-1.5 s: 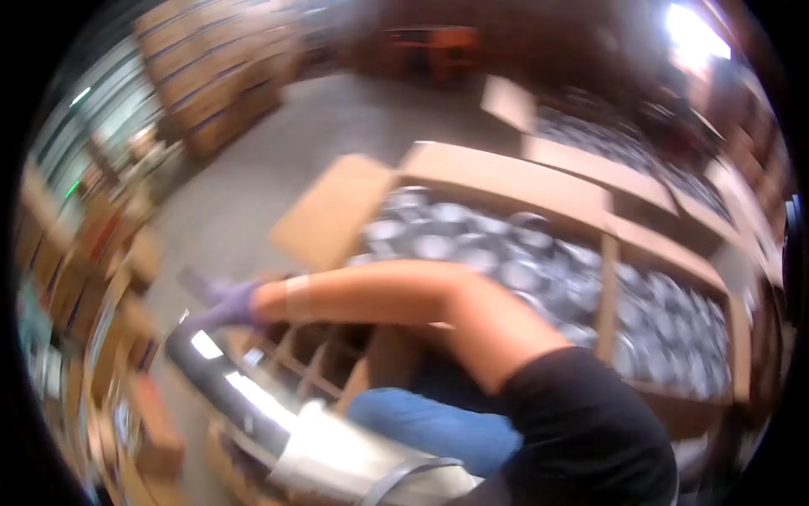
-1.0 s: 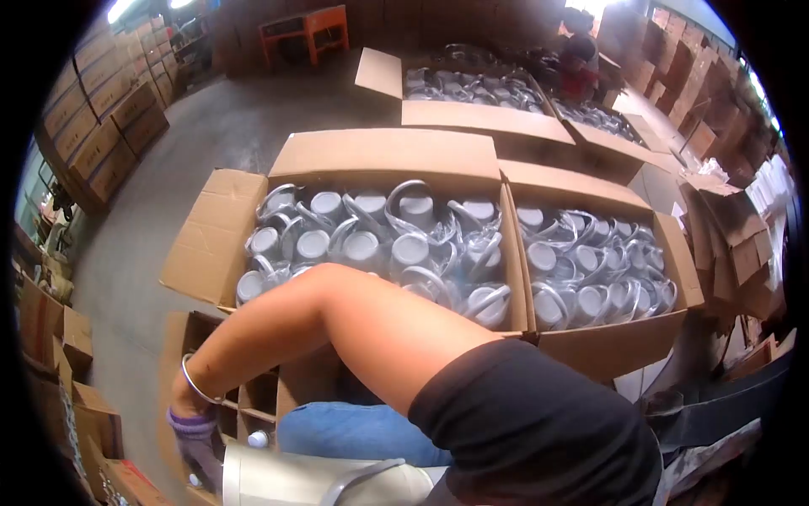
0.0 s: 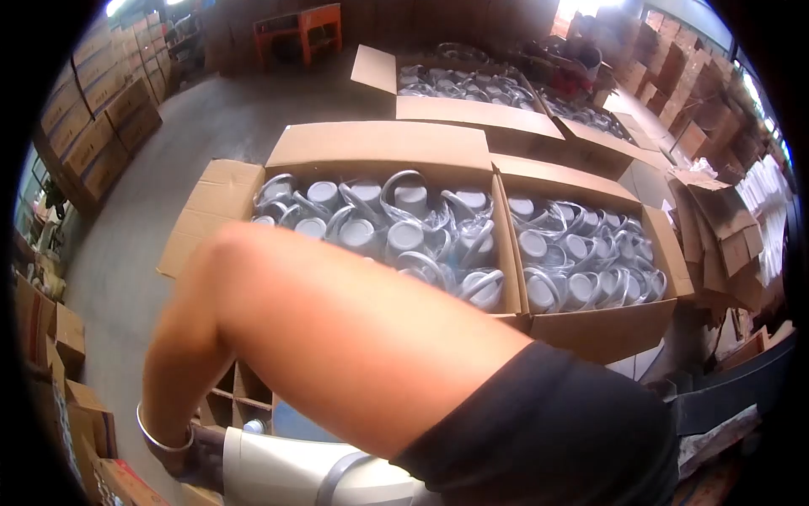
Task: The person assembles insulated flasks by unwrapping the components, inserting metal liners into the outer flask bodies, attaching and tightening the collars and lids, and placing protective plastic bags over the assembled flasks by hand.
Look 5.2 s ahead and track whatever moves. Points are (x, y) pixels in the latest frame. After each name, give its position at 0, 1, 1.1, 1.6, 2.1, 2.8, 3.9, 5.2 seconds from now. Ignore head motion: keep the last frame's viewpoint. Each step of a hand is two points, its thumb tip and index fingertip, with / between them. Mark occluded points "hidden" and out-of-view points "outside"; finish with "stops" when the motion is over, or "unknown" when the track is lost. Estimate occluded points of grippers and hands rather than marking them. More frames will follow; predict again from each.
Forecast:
cream flask body with gray handle: (316, 473) (306, 475) (306, 475) (304, 479) (307, 476) (308, 486) (321, 494) (335, 458)
gray round screw-on base cap: hidden (143, 468) (137, 474) (206, 469) (215, 468) (212, 479) (235, 497) (238, 440)
left hand: (159, 403)/(147, 389) (175, 496)/(135, 481) outside/(168, 488) outside/(191, 468) (210, 500)/(203, 480) (200, 480)/(201, 455) (231, 504)/(203, 471) outside
right hand: (172, 485)/(171, 474) (153, 488)/(145, 456) (130, 465)/(140, 447) (208, 444)/(191, 446) (195, 428)/(208, 451) (219, 487)/(188, 487) (230, 491)/(230, 505) (235, 444)/(233, 424)

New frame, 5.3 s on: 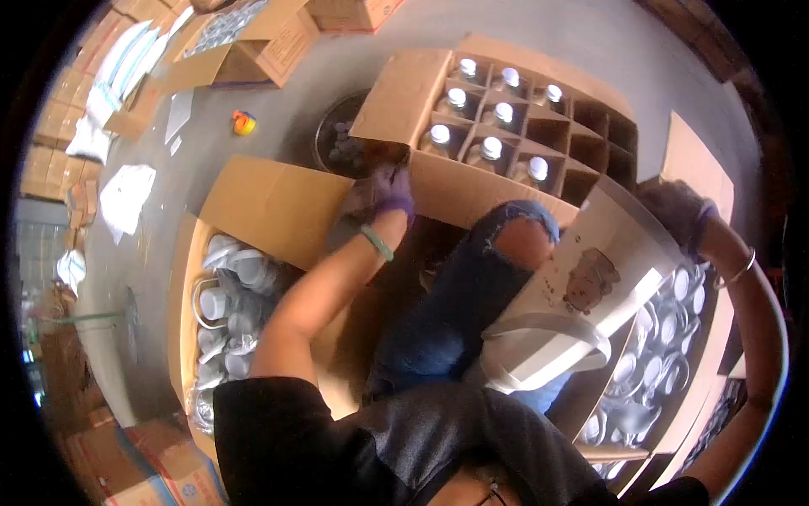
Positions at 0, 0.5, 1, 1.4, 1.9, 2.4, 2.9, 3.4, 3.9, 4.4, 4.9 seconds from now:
cream flask body with gray handle: (582, 288) (590, 256) (572, 247) (570, 258) stops
gray round screw-on base cap: (642, 218) (632, 184) (613, 171) stops
clear plastic bag: hidden (323, 186) (377, 183) hidden hidden outside (608, 73) (634, 127) (602, 114) (596, 136) (565, 195)
left hand: (404, 163)/(393, 165) (376, 174)/(364, 163) (391, 188)/(400, 192) unknown
right hand: (643, 211)/(634, 208) (622, 171)/(635, 188) (626, 142)/(619, 148) (687, 187)/(701, 76) (686, 85)/(666, 5) (620, 55)/(619, 48) (650, 73)/(642, 67) (683, 126)/(682, 118) (648, 156)/(654, 141) (652, 187)/(650, 179) (611, 300)/(612, 292)

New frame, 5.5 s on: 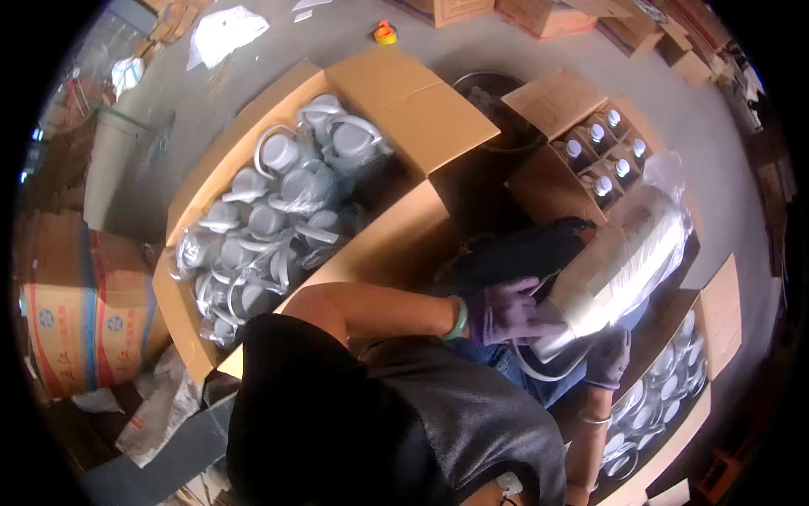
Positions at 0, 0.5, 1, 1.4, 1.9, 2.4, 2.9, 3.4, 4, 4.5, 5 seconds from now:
cream flask body with gray handle: (609, 272) (658, 272) (672, 351) (634, 282) (615, 262) (629, 274) (626, 273) (745, 315) (699, 414) (643, 421) hidden
clear plastic bag: (622, 253) (663, 280) (680, 378) (643, 301) (624, 276) (638, 288) (636, 287) (744, 326) (702, 421) (644, 427) hidden
mint green flask body with gray handle: (674, 385) (674, 385) (674, 385) (674, 385) (674, 385) (674, 385) (645, 416) (673, 475) outside outside (714, 448)
clear plastic bag: hidden hidden (639, 410) (639, 410) (639, 410) (639, 410) (640, 409) (670, 474) outside outside (706, 427)
left hand: (527, 341)/(564, 327) (680, 249)/(699, 213) (681, 340)/(706, 315) (672, 265)/(672, 249) (653, 222)/(651, 222) (678, 249)/(675, 231) (670, 241)/(670, 228) unknown
right hand: (606, 334)/(608, 332) (683, 324)/(684, 316) (690, 398)/(669, 401) (644, 458)/(653, 464) (661, 442)/(649, 448) (653, 435)/(666, 445) (637, 424)/(649, 421) unknown

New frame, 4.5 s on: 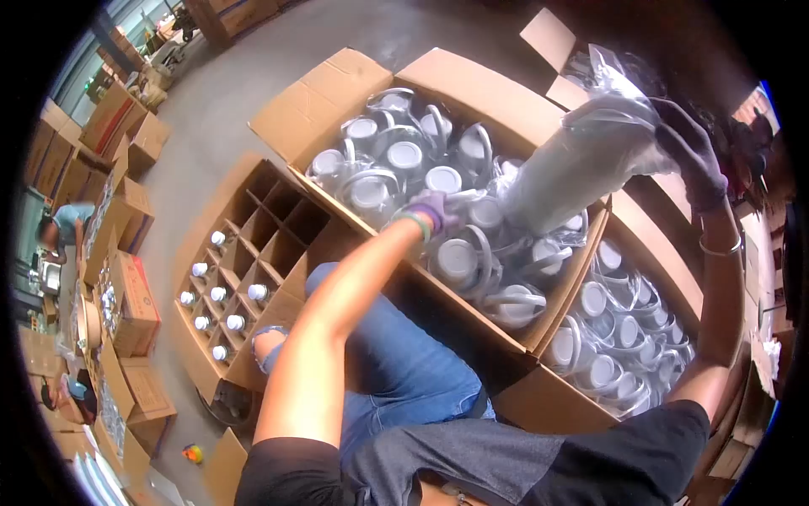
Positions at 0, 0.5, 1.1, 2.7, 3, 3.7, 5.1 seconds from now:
mint green flask body with gray handle: (584, 162) (384, 140) (229, 291) (285, 310) (319, 328) (293, 337) (331, 341)
clear plastic bag: (592, 152) (357, 174) (316, 362) hidden hidden hidden hidden
gray round screw-on base cap: hidden hidden hidden hidden hidden (145, 336) (212, 328)
left hand: (460, 220)/(447, 193) (331, 303)/(324, 286) (241, 340)/(246, 332) (188, 294)/(193, 285) (213, 295)/(222, 295) (171, 382)/(150, 335) (195, 334)/(174, 339)
right hand: (659, 130)/(647, 105) outside (132, 279)/(138, 265) (273, 365)/(263, 375) (270, 377)/(259, 397) (154, 295)/(145, 296) (210, 245)/(202, 234)

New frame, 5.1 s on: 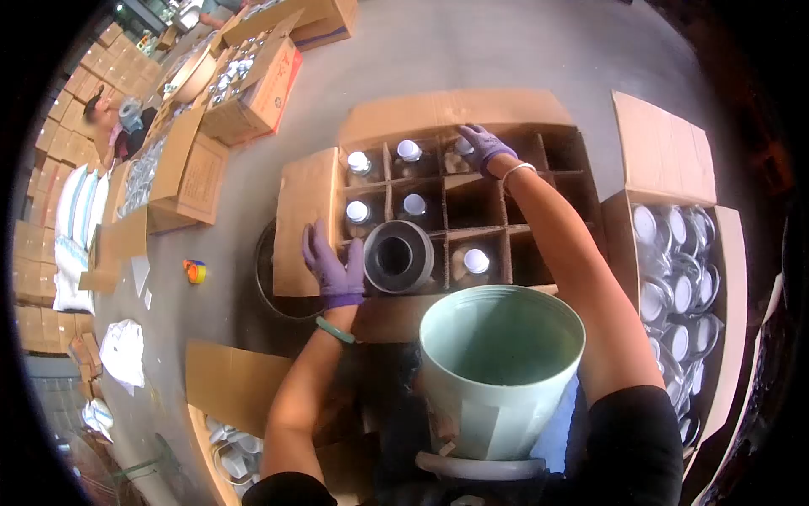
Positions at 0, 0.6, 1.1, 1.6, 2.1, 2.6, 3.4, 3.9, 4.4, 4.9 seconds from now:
mint green flask body with gray handle: (496, 379) (496, 379) (496, 379) (517, 412) (521, 482) (521, 482) (534, 488) outside outside outside
gray round screw-on base cap: (398, 257) (398, 257) (398, 257) (400, 269) (435, 219) (599, 390) (589, 417) (565, 442) (567, 465) (580, 453)
shiny silver flask liner: (461, 152) (489, 156) (607, 317) (580, 381) (554, 426) hidden hidden hidden hidden hidden
left hand: (358, 243)/(318, 222) (421, 141)/(489, 156) (465, 380)/(511, 297) (404, 278)/(392, 239) (418, 239)/(418, 199) (457, 380)/(476, 264) (553, 455)/(569, 402) (502, 353)/(543, 324) (560, 382)/(577, 342) (567, 458)/(623, 412)
right hand: (461, 150)/(460, 126) (507, 190)/(508, 127) (681, 242)/(618, 81) (575, 435)/(525, 404) (548, 413)/(530, 284) (660, 457)/(639, 379) (660, 374)/(570, 349) outside/(646, 475) outside (599, 469)/(562, 434)

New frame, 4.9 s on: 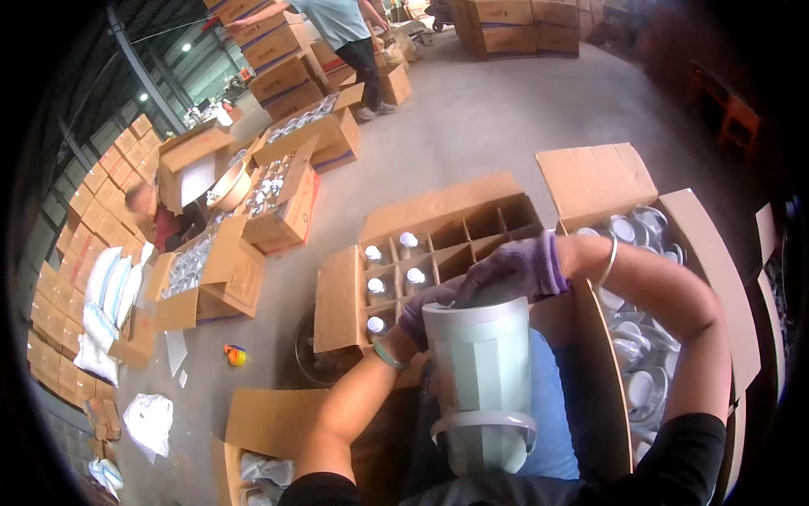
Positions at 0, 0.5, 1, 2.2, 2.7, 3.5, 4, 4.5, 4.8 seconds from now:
mint green flask body with gray handle: (483, 386) (500, 428) (492, 440) (410, 420) (497, 377) (491, 381) (491, 381) (490, 377) (505, 395)
clear plastic bag: hidden hidden hidden hidden (479, 127) (460, 196) (471, 283) (482, 327) (499, 364)
gray round screw-on base cap: (477, 310) (505, 364) (479, 383) (353, 366) (499, 302) (488, 303) (488, 303) (485, 291) (503, 305)
left hand: (464, 308)/(492, 282) (489, 345)/(506, 307) (460, 326)/(481, 301) (342, 347)/(364, 319) (471, 278)/(481, 268) (454, 226)/(446, 204) (402, 300)/(412, 298) (425, 419)/(432, 399) (467, 501)/(480, 478)
right hand: (483, 306)/(462, 302) (469, 369)/(475, 326) (489, 257)/(505, 243) (474, 349)/(472, 350) (524, 145)/(500, 139) (511, 194)/(501, 189) (555, 298)/(545, 299) (547, 418)/(538, 406) (535, 457)/(529, 445)

